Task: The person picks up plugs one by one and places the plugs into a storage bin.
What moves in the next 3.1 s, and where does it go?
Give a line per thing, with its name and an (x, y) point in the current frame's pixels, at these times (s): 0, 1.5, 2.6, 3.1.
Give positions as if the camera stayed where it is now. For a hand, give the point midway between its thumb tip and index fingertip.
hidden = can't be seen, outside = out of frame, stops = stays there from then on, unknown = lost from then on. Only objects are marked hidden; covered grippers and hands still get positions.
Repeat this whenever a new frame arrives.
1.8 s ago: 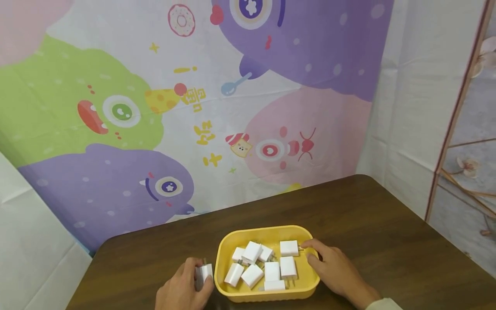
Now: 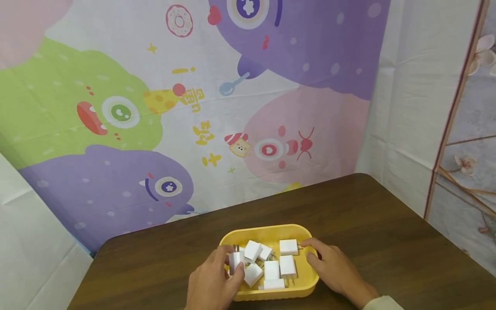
white plug: (236, 262) (259, 255) (277, 250) (284, 250)
left hand: (236, 252) (259, 246) (274, 242) (279, 245)

